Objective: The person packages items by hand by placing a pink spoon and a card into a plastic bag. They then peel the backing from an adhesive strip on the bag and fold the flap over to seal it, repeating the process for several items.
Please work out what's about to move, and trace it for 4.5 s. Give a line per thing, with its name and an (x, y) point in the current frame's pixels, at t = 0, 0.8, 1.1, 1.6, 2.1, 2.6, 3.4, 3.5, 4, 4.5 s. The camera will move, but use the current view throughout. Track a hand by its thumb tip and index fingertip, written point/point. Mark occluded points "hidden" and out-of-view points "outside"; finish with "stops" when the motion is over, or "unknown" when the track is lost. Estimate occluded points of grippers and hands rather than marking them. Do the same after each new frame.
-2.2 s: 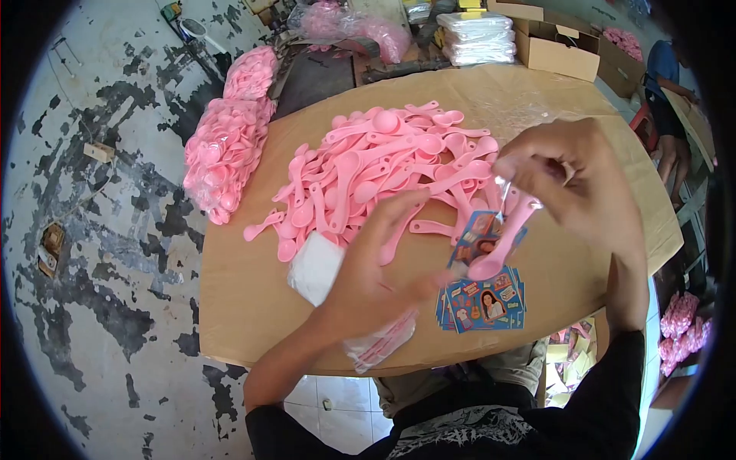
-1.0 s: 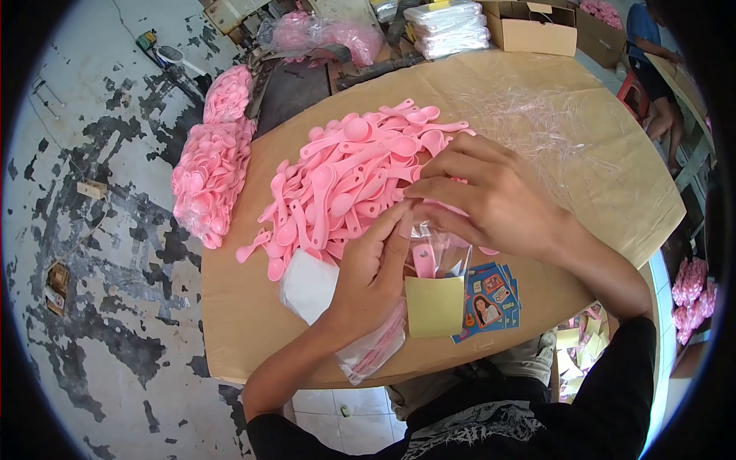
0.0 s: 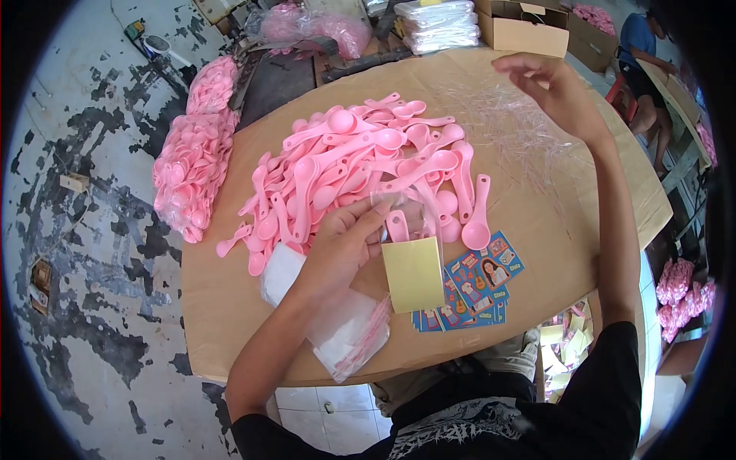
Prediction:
clear bag packed with pink spoon and card: (412, 253) (411, 247) (406, 238) (403, 235) (407, 242) (400, 250) (572, 334) (554, 359) hidden hidden
clear plastic bag: (343, 325) (343, 325) (343, 325) (343, 325) (343, 325) (343, 325) (343, 325) (343, 325) (336, 321) (347, 263)
thin clear adhesive backing strip: (506, 90) (515, 117) hidden hidden hidden hidden hidden hidden hidden hidden
left hand: (381, 202)/(398, 195) (377, 196)/(403, 189) (371, 190)/(397, 179) (369, 191)/(401, 193) (377, 200)/(396, 182) (369, 213)/(383, 212) (307, 218)/(305, 209) (311, 273)/(313, 261) (309, 330)/(324, 318) (317, 325)/(333, 311)
right hand: (521, 83)/(495, 67) (523, 105)/(513, 80) (476, 138)/(461, 118) (416, 217)/(397, 196) (424, 190)/(402, 180) (445, 198)/(428, 211) (583, 284)/(569, 272) (550, 282)/(537, 262) (354, 295)/(370, 290) (372, 235)/(374, 241)

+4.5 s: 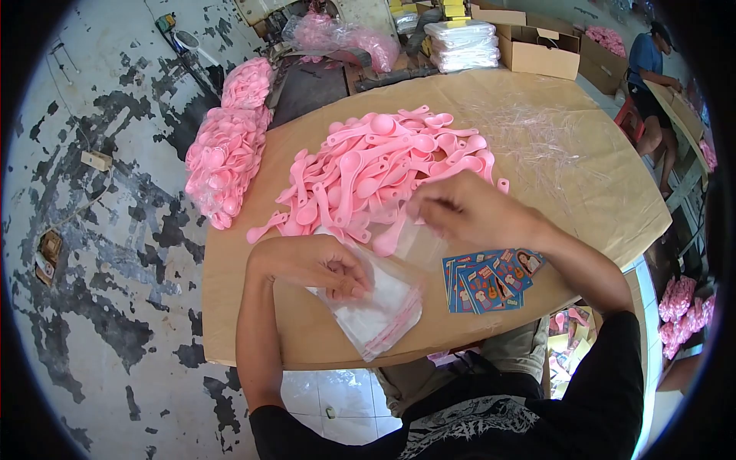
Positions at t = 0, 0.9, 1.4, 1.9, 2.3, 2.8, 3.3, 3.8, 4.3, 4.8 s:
clear plastic bag: (397, 236) (393, 207) (375, 197) (404, 208) (422, 220) (389, 204) (372, 196) (442, 156) (442, 214) (452, 232)
blue picture card with yellow back: (520, 267) (509, 230) (430, 199) (415, 211) (411, 217) (368, 199) (354, 193) (412, 163) (438, 208) (460, 253)
pink plastic spoon: (503, 187) (503, 187) (503, 187) (503, 187) (503, 187) (497, 209) (465, 183) (460, 158) (443, 215) (446, 211)
left hand: (359, 298)/(372, 288) (412, 187)/(423, 193) (390, 177)/(408, 173) (427, 206)/(429, 192) (427, 210)/(434, 186) (409, 213)/(387, 169) (392, 204)/(374, 158) (407, 210)/(394, 158) (476, 264)/(461, 199) (442, 220)/(452, 202)
right hand: (421, 212)/(419, 220) (517, 246)/(500, 222) (436, 217)/(428, 209) (433, 219)/(416, 208) (431, 231)/(438, 225) (511, 207)/(501, 191) (496, 186)/(485, 182) (524, 145)/(515, 141) (438, 182)/(459, 196) (440, 182)/(423, 155)

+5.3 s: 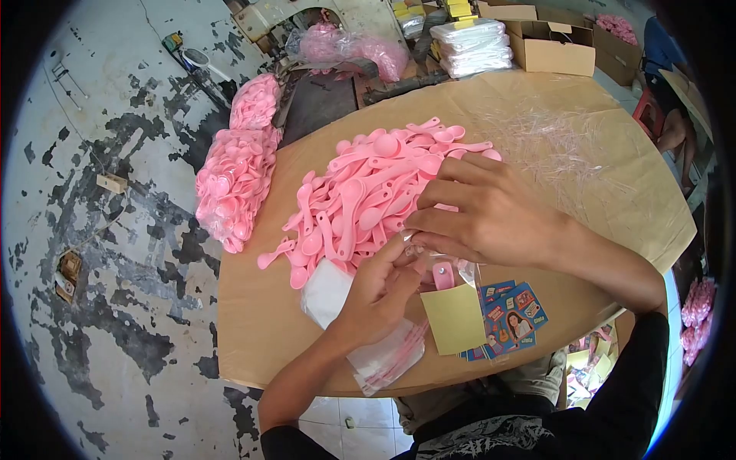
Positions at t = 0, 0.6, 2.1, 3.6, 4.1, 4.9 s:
clear plastic bag: (451, 297) (442, 284) (445, 267) (582, 350) hidden hidden
blue picture card with yellow back: (454, 320) (444, 310) (447, 282) (589, 349) hidden hidden
pink plastic spoon: (444, 277) (435, 268) (434, 244) (558, 352) hidden hidden
clear plastic bag: (379, 351) (379, 351) (379, 351) (379, 351) (369, 346) (374, 244)
thin clear adhesive backing strip: (412, 236) (436, 208) hidden hidden hidden hidden
left hand: (422, 257)/(434, 241) (412, 255)/(419, 226) (416, 243)/(431, 225) (370, 236)/(365, 216) (355, 344)/(357, 340) (371, 219)/(400, 215)
right hand: (433, 238)/(422, 220) (456, 202)/(461, 191) (464, 234)/(445, 223) (602, 327)/(579, 307) (395, 324)/(403, 313) (517, 308)/(496, 276)

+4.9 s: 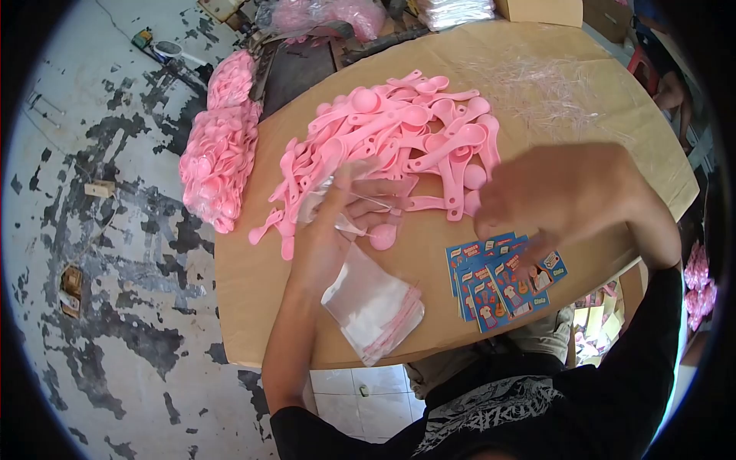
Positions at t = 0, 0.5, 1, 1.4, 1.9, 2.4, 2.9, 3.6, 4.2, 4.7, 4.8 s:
clear plastic bag: (357, 201) (351, 194) (332, 186) (344, 198) (368, 207) (421, 204) (356, 220) (369, 203) (340, 194) (365, 199) (362, 200)
blue picture card with yellow back: (531, 274) (500, 226) (442, 178) (423, 195) (403, 208) (414, 199) (325, 226) (339, 207) (311, 200) (328, 208) (325, 212)
pink plastic spoon: hidden hidden hidden hidden hidden hidden hidden (467, 168) (455, 126) (393, 182) (388, 184)
left hand: (349, 174)/(382, 168) (353, 174)/(375, 171) (335, 170)/(367, 168) (353, 177)/(377, 166) (391, 206)/(395, 190) (369, 202)/(389, 176) (378, 222)/(356, 192) (382, 199)/(366, 175) (334, 186)/(328, 151) (371, 195)/(351, 158) (373, 197)/(359, 166)
right hand: (519, 262)/(494, 227) (493, 228)/(488, 215) (438, 164)/(431, 174) (439, 199)/(427, 194) (427, 210)/(416, 204) (436, 200)/(424, 193) (466, 191)/(473, 191) (484, 175)/(470, 159) (490, 103)/(481, 99) (445, 185)/(432, 168) (443, 195)/(432, 165)

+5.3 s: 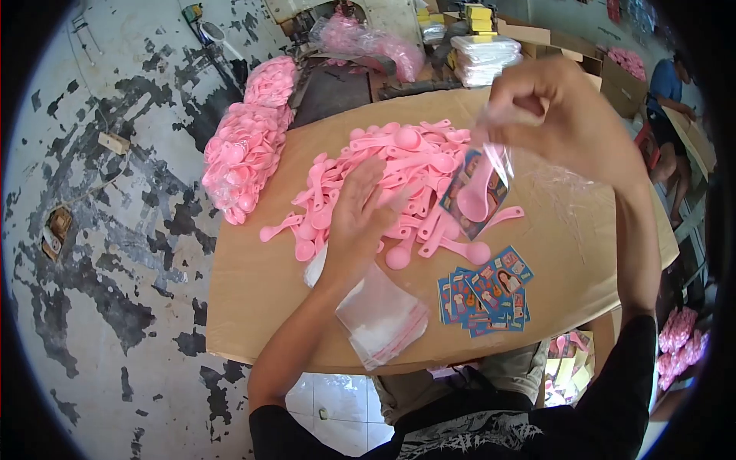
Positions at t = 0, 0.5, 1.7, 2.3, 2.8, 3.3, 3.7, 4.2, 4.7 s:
clear plastic bag: (478, 178) (472, 197) (449, 236) (444, 249) (438, 226) (437, 224) (428, 223) (441, 221) (441, 232)
blue picture card with yellow back: (474, 195) (463, 227) (447, 257) (443, 269) (439, 247) (435, 246) (429, 240) (441, 238) (442, 238)
pink plastic spoon: (478, 184) (475, 197) (463, 224) (460, 234) (451, 210) (450, 211) (442, 206) (448, 197) (445, 198)
thin clear adhesive backing strip: hidden hidden hidden (442, 186) (504, 97) hidden hidden hidden hidden
left hand: (400, 198)/(380, 159) (472, 229)/(470, 199) (437, 204)/(448, 194) (429, 213)/(430, 181) (417, 183)/(429, 166) (419, 181)/(435, 171) (406, 169)/(417, 153) (423, 188)/(436, 183) (420, 205)/(431, 200)
right hand: (491, 130)/(514, 127) (472, 146)/(507, 155) (452, 179)/(447, 163) (452, 187)/(458, 174) (511, 91)/(514, 92) (496, 167)/(479, 156) (446, 205)/(437, 197) (458, 199)/(445, 190) (472, 200)/(458, 201)

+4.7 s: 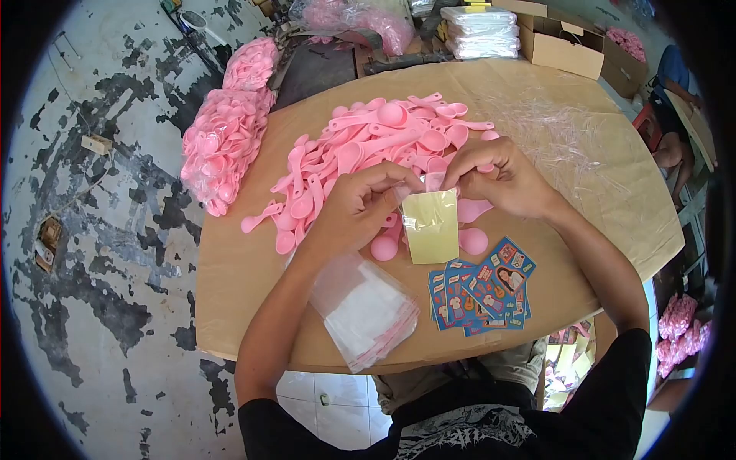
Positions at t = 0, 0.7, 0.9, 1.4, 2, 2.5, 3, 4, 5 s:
clear plastic bag: (430, 221) (440, 226) (564, 313) hidden hidden hidden hidden hidden hidden
blue picture card with yellow back: (431, 228) (440, 237) (566, 319) hidden hidden hidden hidden hidden hidden
pink plastic spoon: (434, 182) (439, 178) (559, 278) hidden hidden hidden hidden hidden hidden
clear plastic bag: (361, 308) (361, 308) (361, 308) (359, 311) (402, 230) (379, 175) (384, 189) (409, 214) (334, 186)
blue picture card with yellow back: (500, 274) (500, 274) (500, 274) (500, 274) (500, 274) (488, 254) (454, 201) (433, 223) (317, 187)
left hand: (405, 191)/(418, 184) (404, 198)/(386, 176) (355, 208)/(352, 203) (347, 325)/(352, 319) (409, 212)/(427, 202) (394, 168)/(394, 151) (405, 183)/(411, 169) (391, 189)/(422, 149) (388, 192)/(364, 140)
right hand: (465, 183)/(449, 186) (458, 209)/(436, 168) (586, 273)/(563, 261) (386, 289)/(405, 281) (466, 262)/(458, 254) (502, 263)/(498, 249) (463, 214)/(453, 210) (451, 233)/(445, 229) (488, 199)/(480, 187)

